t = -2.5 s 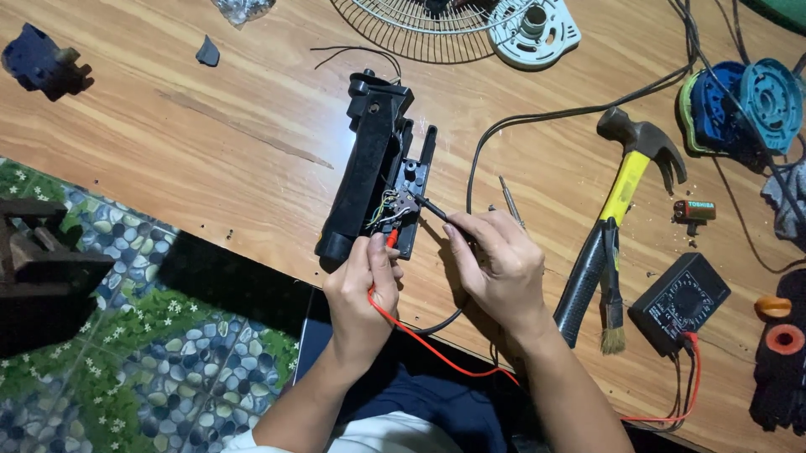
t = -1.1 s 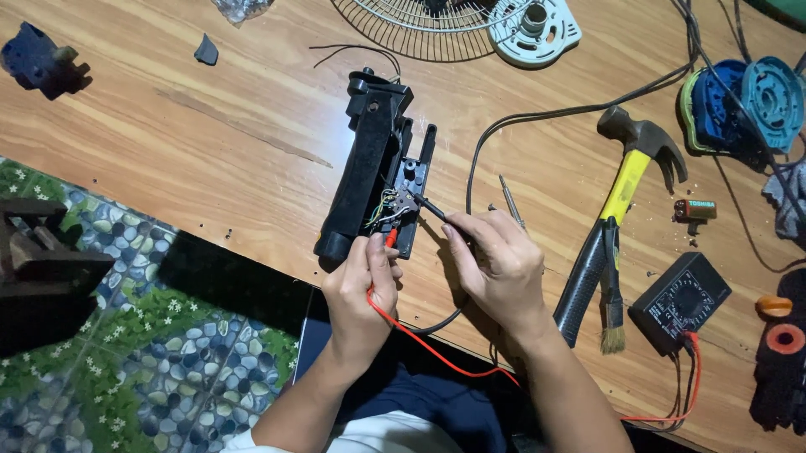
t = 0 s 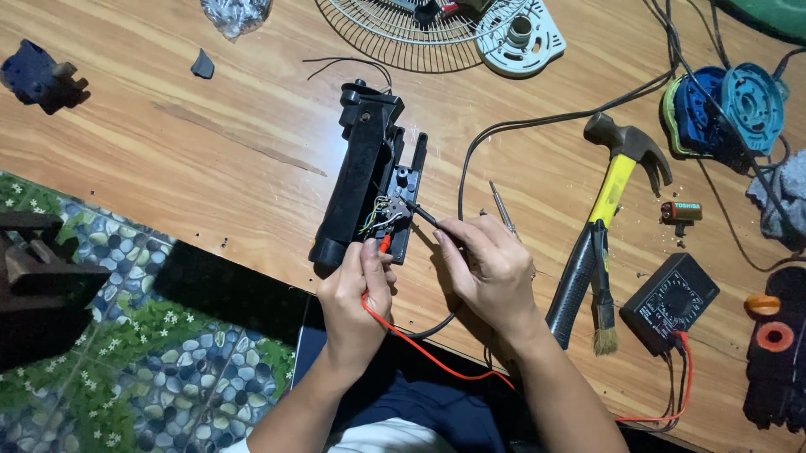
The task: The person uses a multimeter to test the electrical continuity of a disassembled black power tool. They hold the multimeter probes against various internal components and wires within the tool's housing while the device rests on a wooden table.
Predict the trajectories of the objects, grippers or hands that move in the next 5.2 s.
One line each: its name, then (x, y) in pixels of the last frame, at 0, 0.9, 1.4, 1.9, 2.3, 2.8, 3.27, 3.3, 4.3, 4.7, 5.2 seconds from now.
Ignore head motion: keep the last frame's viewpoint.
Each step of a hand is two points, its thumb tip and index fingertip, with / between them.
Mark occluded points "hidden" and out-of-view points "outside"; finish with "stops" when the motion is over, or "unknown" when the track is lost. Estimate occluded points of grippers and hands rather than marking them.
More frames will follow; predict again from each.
red multimeter probe: (384, 245) (384, 245) (382, 249) (383, 245) (383, 245) (383, 246) (383, 245) (383, 246) (382, 251) (375, 255) (370, 257)
left hand: (371, 241)/(389, 263) (370, 244)/(388, 265) (361, 250)/(387, 270) (371, 246)/(388, 265) (371, 247)/(389, 265) (371, 247)/(389, 265) (373, 244)/(389, 264) (372, 244)/(389, 264) (373, 252)/(384, 263) (371, 257)/(382, 270) (356, 253)/(377, 270)

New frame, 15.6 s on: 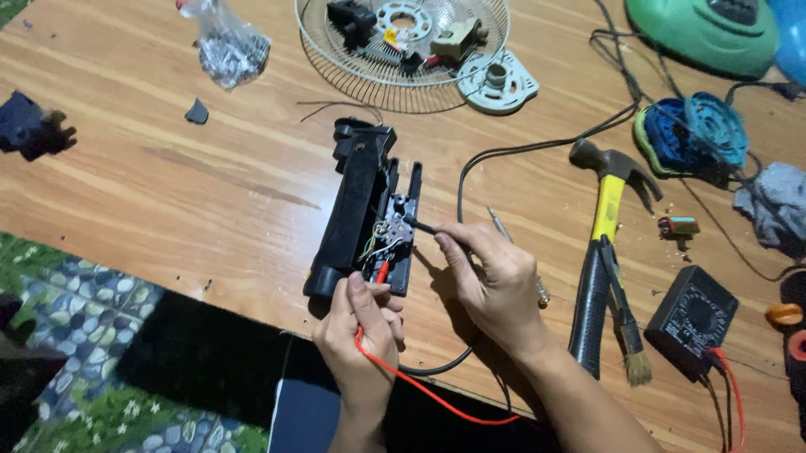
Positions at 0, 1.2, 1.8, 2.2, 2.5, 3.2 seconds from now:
right hand: (442, 240)/(439, 234) (439, 240)/(435, 231) (439, 241)/(436, 230) (442, 241)/(438, 230) (438, 244)/(435, 229) (433, 255)/(433, 237)

